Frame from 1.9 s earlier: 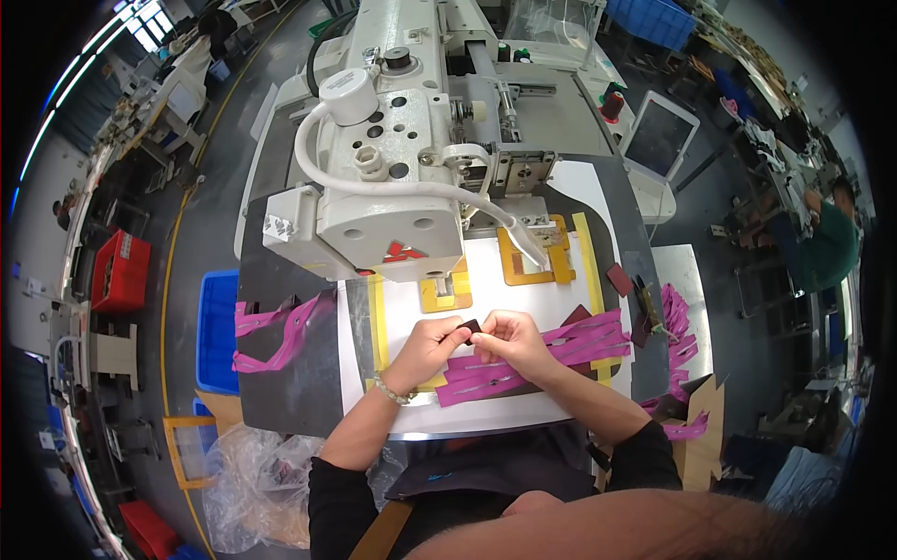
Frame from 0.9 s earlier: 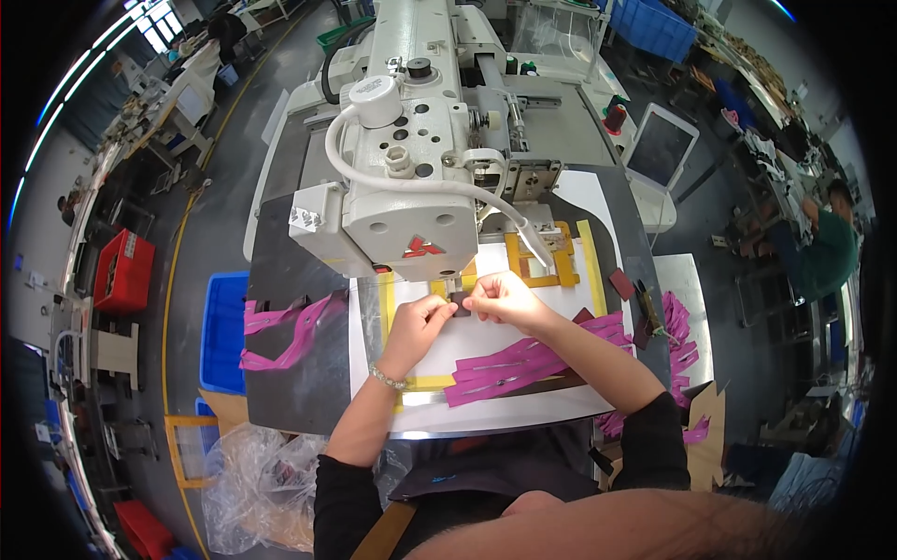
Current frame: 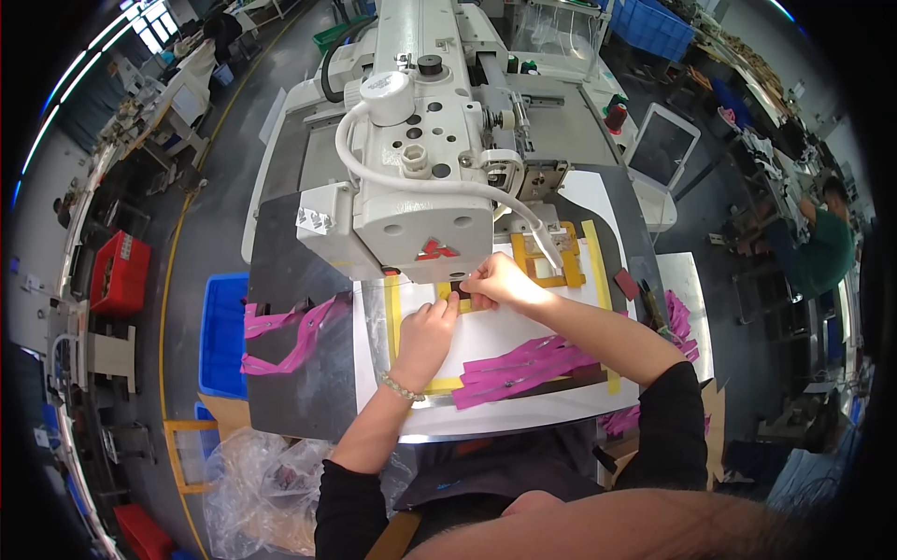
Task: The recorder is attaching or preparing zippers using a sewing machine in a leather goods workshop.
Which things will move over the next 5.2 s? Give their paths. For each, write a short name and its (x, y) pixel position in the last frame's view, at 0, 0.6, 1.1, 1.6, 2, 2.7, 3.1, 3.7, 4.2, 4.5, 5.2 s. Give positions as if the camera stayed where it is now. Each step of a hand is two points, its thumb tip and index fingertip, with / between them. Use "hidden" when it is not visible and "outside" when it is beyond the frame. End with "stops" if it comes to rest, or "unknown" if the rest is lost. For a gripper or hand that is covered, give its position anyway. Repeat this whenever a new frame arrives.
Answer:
pink zipper: (533, 346) (533, 346) (533, 346) (533, 346) (533, 350) (527, 352) (511, 347) (533, 279) (535, 280) (537, 278) (547, 277)
left hand: (454, 318)/(452, 297) (451, 318)/(452, 292) (454, 317)/(450, 308) (471, 336)/(471, 332) (498, 382)/(490, 366) (498, 366)/(495, 342) (488, 340)/(480, 313) (486, 341)/(481, 313) (498, 343)/(486, 301) (497, 344)/(484, 302) (507, 366)/(508, 342)
right hand: (463, 286)/(473, 293) (486, 307)/(476, 295) (491, 309)/(470, 298) (496, 310)/(481, 300) (567, 357)/(564, 344) (534, 364)/(528, 338) (513, 344)/(505, 336) (509, 278)/(507, 272) (571, 266)/(561, 251) (592, 250)/(593, 228) (513, 287)/(508, 286)

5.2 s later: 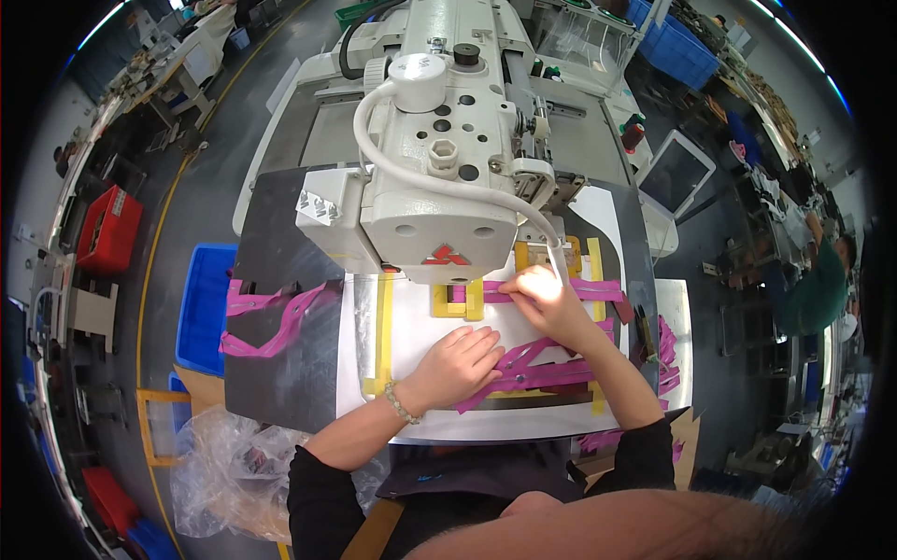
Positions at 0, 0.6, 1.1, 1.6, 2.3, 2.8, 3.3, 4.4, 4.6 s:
left hand: (496, 376)/(501, 353) (489, 375)/(490, 340) stops
right hand: (513, 297)/(509, 295) (511, 357)/(501, 347) (507, 360)/(499, 352) (493, 353)/(491, 306) (491, 354)/(493, 312) (492, 356)/(499, 319) (492, 357)/(488, 309) stops

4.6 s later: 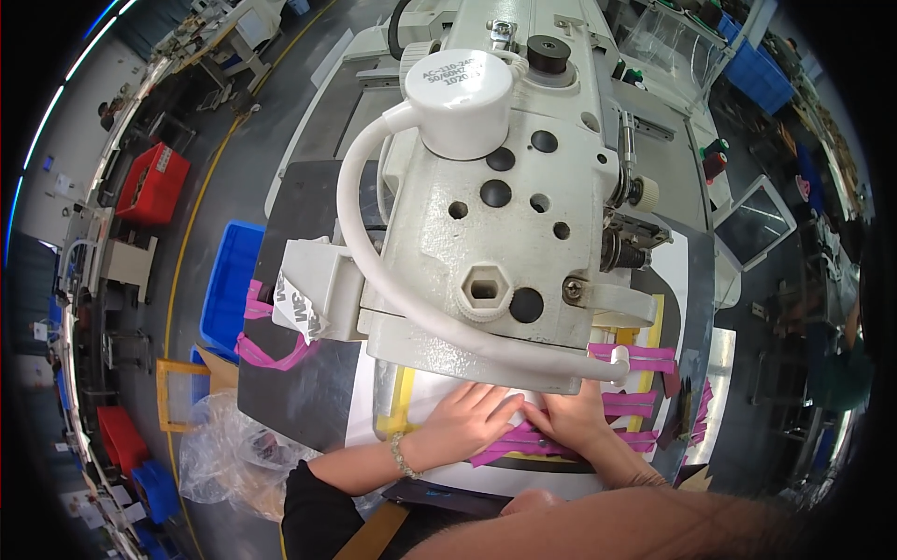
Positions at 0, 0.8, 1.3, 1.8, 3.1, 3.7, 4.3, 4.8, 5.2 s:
pink zipper: (608, 356) (637, 359) (637, 362) (638, 363) (656, 356) (658, 357) (660, 358) (602, 355) (592, 352)
left hand: (505, 423)/(514, 396) (499, 417)/(518, 393) (494, 422)/(509, 403) (497, 420)/(514, 399) (498, 419)/(512, 404) (496, 419)/(511, 402) (501, 411)/(509, 391) (506, 405)/(504, 395) (487, 373)/(489, 349)
right hand: (526, 405)/(528, 359) (526, 413)/(530, 365) (526, 414)/(527, 378) (528, 412)/(527, 381) (537, 409)/(538, 387) (535, 408)/(541, 384) (529, 409)/(537, 375) (531, 399)/(523, 356) (523, 394)/(520, 356)

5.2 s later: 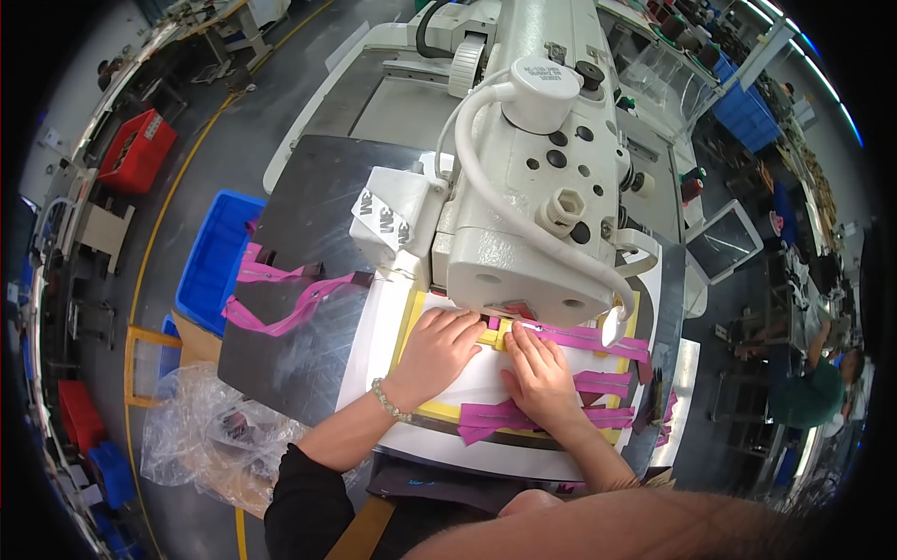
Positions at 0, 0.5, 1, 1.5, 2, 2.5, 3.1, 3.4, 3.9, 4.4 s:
pink zipper: (575, 337) (577, 338) (579, 339) (574, 339) (590, 339) (590, 339) (596, 338) (584, 336) stops
left hand: (479, 351)/(484, 327) (471, 347)/(484, 322) (471, 349)/(485, 325) (465, 344)/(457, 331) (453, 344)/(450, 325) (445, 343)/(466, 324) (449, 343)/(474, 326) (457, 343)/(471, 329) (461, 340)/(481, 317) (460, 337)/(471, 310)
right hand: (510, 374)/(511, 336) (511, 372)/(511, 336) (509, 373)/(511, 336) (505, 373)/(508, 341) (501, 373)/(505, 340) (506, 367)/(505, 340) (505, 369)/(506, 341) (504, 369)/(505, 339) (494, 352)/(498, 321) (494, 347)/(500, 317)

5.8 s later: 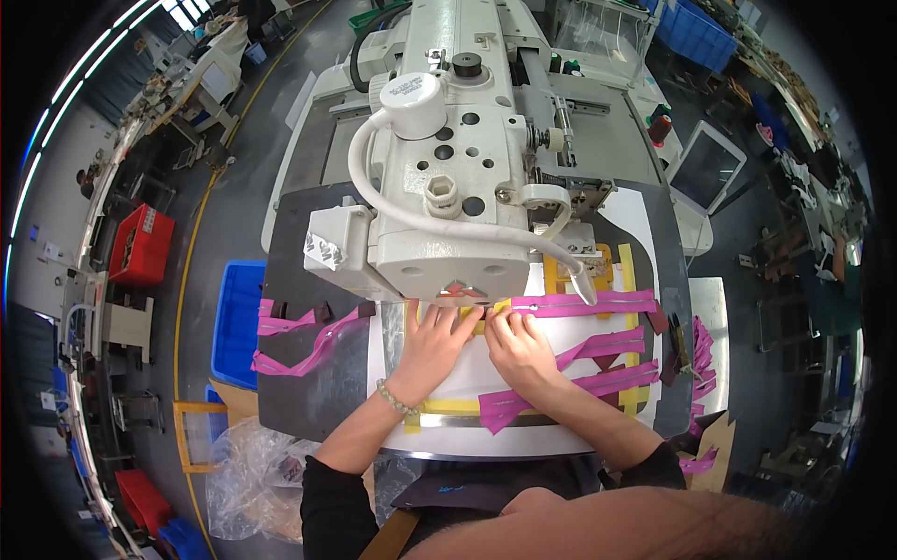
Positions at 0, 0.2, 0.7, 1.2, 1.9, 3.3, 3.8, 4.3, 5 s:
left hand: (469, 336)/(476, 311) (468, 335)/(477, 310) (469, 331)/(478, 307) (467, 328)/(477, 305) (451, 327)/(461, 301) (466, 332)/(455, 278) (469, 335)/(453, 286) (470, 332)/(455, 290) (480, 336)/(456, 309)
right hand: (500, 337)/(496, 311) (500, 336)/(496, 310) (497, 335)/(495, 307) (495, 335)/(493, 308) (490, 344)/(492, 313) (501, 352)/(500, 321) (502, 300)/(513, 280) (530, 286)/(532, 254) (520, 308)/(504, 292)

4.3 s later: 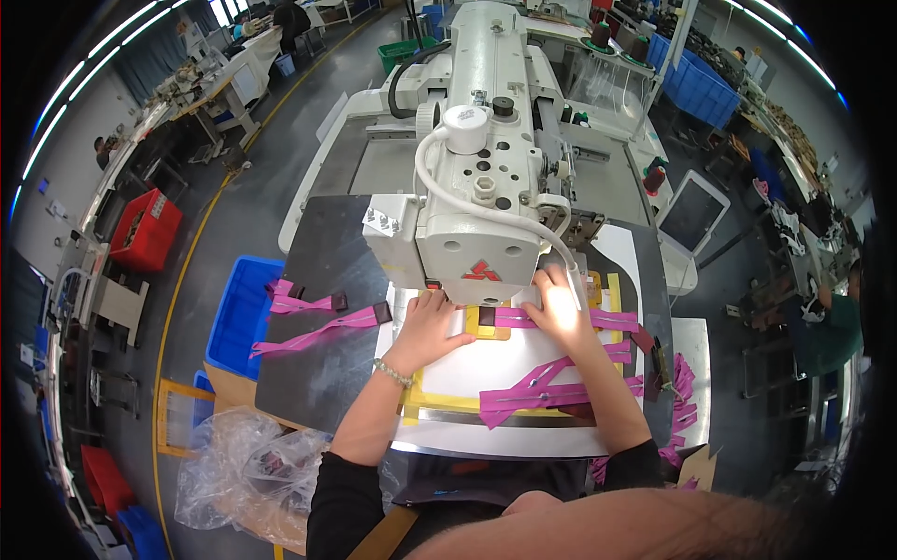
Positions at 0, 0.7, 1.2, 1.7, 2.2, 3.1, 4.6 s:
small dark leather tab: (486, 316) (486, 316) (493, 336) (511, 331) (503, 325) (424, 323) (424, 323)
pink zipper: (583, 319) (573, 328) (573, 338) (588, 348) (580, 356) (444, 410) (444, 410)
reddish-brown leather piece: hidden (645, 344) (645, 344) (645, 344) (645, 344) (645, 344) (645, 323)
left hand: (471, 341)/(462, 302) (481, 345)/(461, 320) (481, 345)/(466, 326) (484, 344)/(486, 326) (487, 344)/(490, 316) (404, 319)/(405, 311) (444, 420)/(439, 397)
right hand: (528, 306)/(533, 276) (518, 324)/(505, 308) (512, 343)/(497, 333) (534, 345)/(537, 338) (516, 351)/(499, 337) (525, 410)/(514, 382) (644, 329)/(648, 324)

